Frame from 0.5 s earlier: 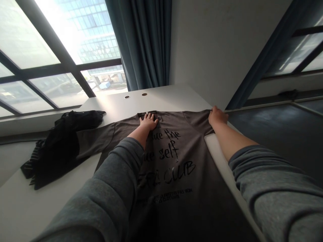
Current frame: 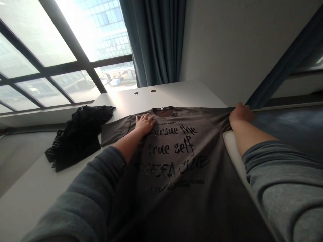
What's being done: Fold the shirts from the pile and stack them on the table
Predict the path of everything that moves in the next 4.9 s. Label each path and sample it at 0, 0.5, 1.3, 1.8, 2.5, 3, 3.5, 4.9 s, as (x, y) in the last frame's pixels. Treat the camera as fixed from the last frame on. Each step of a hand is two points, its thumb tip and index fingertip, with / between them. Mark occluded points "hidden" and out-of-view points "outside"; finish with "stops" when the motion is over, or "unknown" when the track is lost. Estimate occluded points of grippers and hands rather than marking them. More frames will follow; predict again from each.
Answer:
dark grey printed T-shirt: (171, 168) (171, 167) (170, 168) (170, 168) (174, 178) (174, 174) (174, 174) (177, 171)
left hand: (154, 121)/(154, 116) (116, 142)/(116, 136) (106, 222)/(116, 205) outside/(113, 221) outside (133, 186)/(137, 169) (133, 188)/(137, 170) (107, 140)/(101, 135)
right hand: (238, 108)/(236, 106) (219, 122)/(219, 119) (254, 232)/(243, 208) outside outside (217, 208)/(210, 181) (218, 208)/(211, 182) (220, 211)/(213, 186)

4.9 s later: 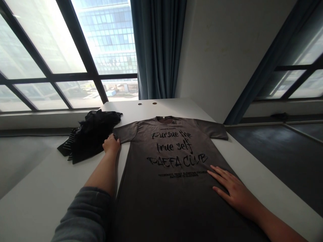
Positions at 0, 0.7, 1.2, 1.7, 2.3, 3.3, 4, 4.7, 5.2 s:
left hand: (119, 139)/(113, 134) (122, 133)/(120, 130) (124, 133)/(121, 129) (128, 133)/(125, 127) (141, 134)/(141, 126) (147, 143)/(147, 141) (147, 142)/(148, 136) (130, 157)/(130, 148) (131, 156)/(131, 147)

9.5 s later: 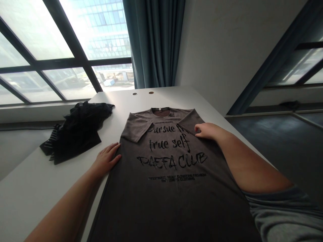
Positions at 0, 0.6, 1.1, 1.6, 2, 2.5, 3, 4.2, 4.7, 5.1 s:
dark grey printed T-shirt: (172, 166) (172, 166) (172, 166) (172, 163) (172, 163) (170, 163) (168, 165) (184, 166) (182, 166) (181, 164)
right hand: (196, 135)/(195, 132) (192, 134)/(192, 134) (186, 134)/(182, 126) (186, 134)/(183, 126) (162, 126)/(162, 125) (120, 137)/(122, 133) (127, 130)/(128, 128) (159, 131)/(159, 129) (160, 130)/(159, 125) unknown

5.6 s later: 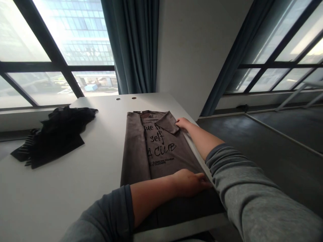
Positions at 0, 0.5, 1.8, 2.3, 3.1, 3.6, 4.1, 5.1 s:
dark grey printed T-shirt: (158, 156) (157, 156) (149, 154) (149, 154) (147, 155) (147, 155) (147, 156) (147, 144)
left hand: (205, 191)/(212, 188) (207, 187)/(209, 187) (156, 225)/(158, 213) (161, 235)/(159, 229) (149, 205)/(154, 176) outside/(121, 230) (114, 230)/(124, 225) (121, 145)/(123, 144)
right hand: (176, 126)/(176, 125) (176, 124)/(174, 123) (142, 131)/(141, 127) (142, 130)/(141, 126) (164, 165)/(157, 161) (188, 205)/(177, 206) (188, 211)/(175, 210) (166, 138)/(164, 138)

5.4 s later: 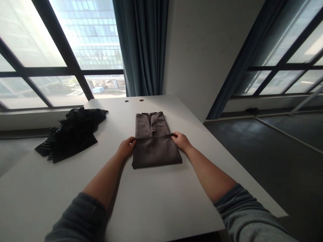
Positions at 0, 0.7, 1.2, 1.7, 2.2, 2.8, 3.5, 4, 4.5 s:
dark grey printed T-shirt: (155, 141) (156, 138) (156, 138) (154, 138) (155, 156) (156, 157) (157, 162) (157, 162) (157, 159)
left hand: (136, 140)/(137, 140) (150, 148)/(153, 142) (151, 155)/(154, 147) (137, 165)/(139, 164) (135, 195)/(137, 196) (135, 152)/(136, 148) (137, 125)/(137, 121) (138, 123)/(134, 118) (138, 120)/(137, 121)
right hand: (171, 136)/(170, 137) (164, 145)/(162, 138) (166, 147)/(163, 139) (177, 161)/(171, 161) (184, 185)/(179, 188) (171, 148)/(170, 150) (163, 124)/(163, 123) (163, 122)/(161, 118) (162, 119)/(164, 118)

